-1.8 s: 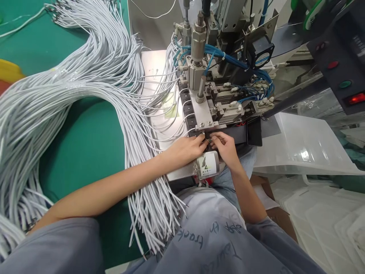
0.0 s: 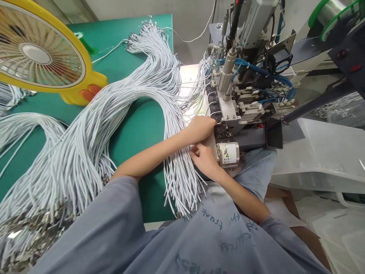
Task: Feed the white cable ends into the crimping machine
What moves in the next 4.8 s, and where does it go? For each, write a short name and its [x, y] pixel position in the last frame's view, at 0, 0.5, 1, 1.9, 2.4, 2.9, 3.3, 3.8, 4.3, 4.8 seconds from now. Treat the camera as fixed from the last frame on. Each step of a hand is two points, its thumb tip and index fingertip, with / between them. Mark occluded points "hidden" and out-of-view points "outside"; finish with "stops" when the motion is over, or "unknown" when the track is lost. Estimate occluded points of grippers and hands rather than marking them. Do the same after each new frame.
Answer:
white cable: [217, 123] [215, 118] [212, 113] stops
white cable: hidden [191, 152] [198, 147] [236, 137] [234, 137] [232, 136] [231, 134] [229, 132] stops
left hand: [209, 126]/[210, 127] [213, 127]/[211, 132] [245, 165]/[245, 164] [233, 137]/[236, 140] [228, 139]/[227, 141] [227, 135]/[227, 140] [219, 134]/[222, 137] [220, 134]/[224, 136] [223, 135]/[224, 136] [223, 136]/[225, 136]
right hand: [192, 153]/[189, 152] [191, 151]/[191, 153] [216, 150]/[212, 151] [239, 136]/[236, 136] [236, 136]/[234, 142] [237, 134]/[235, 143] [237, 133]/[233, 134] [232, 131]/[231, 134] [232, 133]/[231, 135] [232, 130]/[231, 133]

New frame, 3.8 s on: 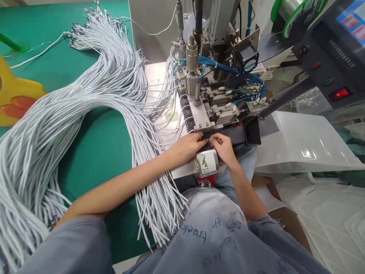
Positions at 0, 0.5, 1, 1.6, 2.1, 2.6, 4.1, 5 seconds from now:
white cable: [206, 141] [206, 140] [206, 140] [201, 143] [189, 136] stops
white cable: hidden hidden hidden hidden [184, 184] [219, 160] [213, 153] [207, 140]
left hand: [198, 144]/[203, 143] [201, 144]/[203, 144] [201, 145]/[203, 144] [189, 144]/[190, 146] [206, 153]/[206, 152] [213, 155]/[218, 157] [208, 152]/[213, 155] [197, 147]/[206, 142]
right hand: [209, 138]/[210, 141] [210, 140]/[210, 143] [210, 137]/[210, 140] [219, 137]/[219, 145] [187, 186]/[188, 192] [220, 158]/[222, 154] [218, 148]/[215, 155] [210, 140]/[210, 143]

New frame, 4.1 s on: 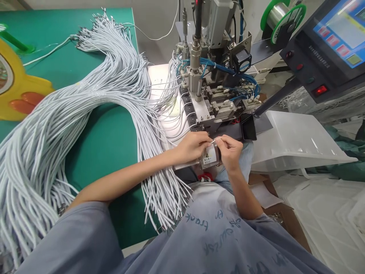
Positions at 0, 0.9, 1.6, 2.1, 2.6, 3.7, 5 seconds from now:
white cable: [213, 142] [206, 132] [203, 135] [195, 126] [184, 135] [184, 135] hidden
white cable: hidden hidden hidden hidden [177, 149] [214, 139] [203, 135]
left hand: [208, 142]/[212, 145] [197, 140]/[205, 135] [192, 140]/[192, 144] [191, 132]/[189, 139] [219, 157]/[221, 155] [209, 140]/[212, 143] [195, 138]/[198, 139]
right hand: [217, 138]/[214, 145] [209, 133]/[209, 136] [208, 131]/[212, 136] [174, 159]/[173, 161] [196, 167]/[199, 174] [216, 140]/[213, 143] [213, 136]/[208, 137]

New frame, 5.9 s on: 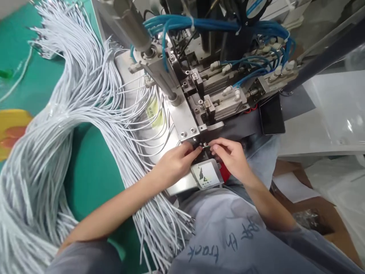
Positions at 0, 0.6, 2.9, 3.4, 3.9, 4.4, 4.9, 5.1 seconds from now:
white cable: [205, 146] [197, 150] [147, 189] [147, 189] [147, 189] [147, 189] [147, 189] hidden
white cable: hidden hidden hidden hidden [182, 198] [180, 196] [171, 178] [214, 166]
right hand: [213, 145]/[207, 147] [209, 142]/[210, 146] [155, 178]/[153, 173] unknown

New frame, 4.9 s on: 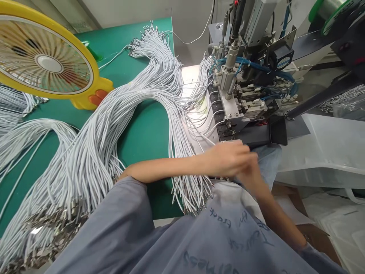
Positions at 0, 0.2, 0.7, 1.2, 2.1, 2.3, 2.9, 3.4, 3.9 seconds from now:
white cable: [210, 142] [240, 140] [240, 133] [239, 131] [236, 132] [234, 129] stops
left hand: [248, 164]/[252, 161] [236, 136]/[238, 134] [236, 133]/[237, 137] [235, 133]/[235, 136] [234, 135]/[233, 136] [224, 133]/[226, 135] stops
right hand: [230, 158]/[227, 154] [240, 139]/[244, 131] [242, 133]/[243, 130] [241, 131]/[239, 134] [239, 129]/[236, 135] [242, 128]/[238, 131] [235, 129]/[234, 132] stops

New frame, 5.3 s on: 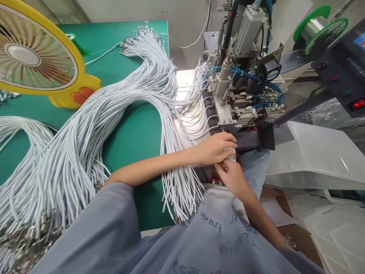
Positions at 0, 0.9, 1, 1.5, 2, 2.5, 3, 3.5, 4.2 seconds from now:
white cable: [220, 164] [233, 140] [234, 140] [232, 142] [229, 139] [227, 136] [226, 135] [227, 135] [215, 127]
left hand: [234, 150]/[236, 149] [230, 141]/[231, 144] [230, 141]/[231, 144] [229, 143]/[225, 147] [226, 139]/[223, 143] [216, 138]/[218, 141] [219, 140]/[221, 139] [219, 139]/[223, 138] [205, 132]/[208, 135]
right hand: [215, 163]/[215, 168] [236, 139]/[232, 140] [235, 140]/[232, 139] [232, 141]/[231, 147] [233, 137]/[230, 144] [232, 136]/[228, 137] [228, 135]/[227, 137] [227, 133]/[228, 136] [240, 141]/[236, 146]

